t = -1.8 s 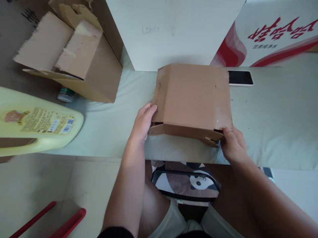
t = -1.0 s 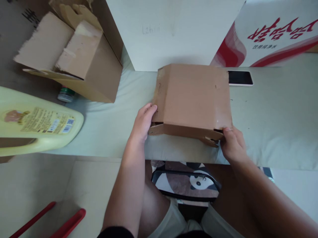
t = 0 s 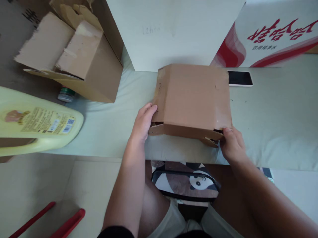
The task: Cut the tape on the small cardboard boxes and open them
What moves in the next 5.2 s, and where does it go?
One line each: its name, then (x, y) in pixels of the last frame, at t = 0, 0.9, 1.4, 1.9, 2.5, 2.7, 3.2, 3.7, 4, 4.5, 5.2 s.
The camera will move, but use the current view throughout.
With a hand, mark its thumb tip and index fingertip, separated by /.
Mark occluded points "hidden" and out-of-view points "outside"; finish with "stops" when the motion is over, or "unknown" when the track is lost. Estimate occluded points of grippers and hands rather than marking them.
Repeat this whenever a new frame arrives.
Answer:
right hand: (221, 128)/(218, 135) (221, 128)/(219, 136) (223, 128)/(222, 136) (222, 128)/(222, 137) (222, 126)/(223, 138) (222, 127)/(222, 137) (223, 128)/(220, 135) (224, 128)/(222, 136) stops

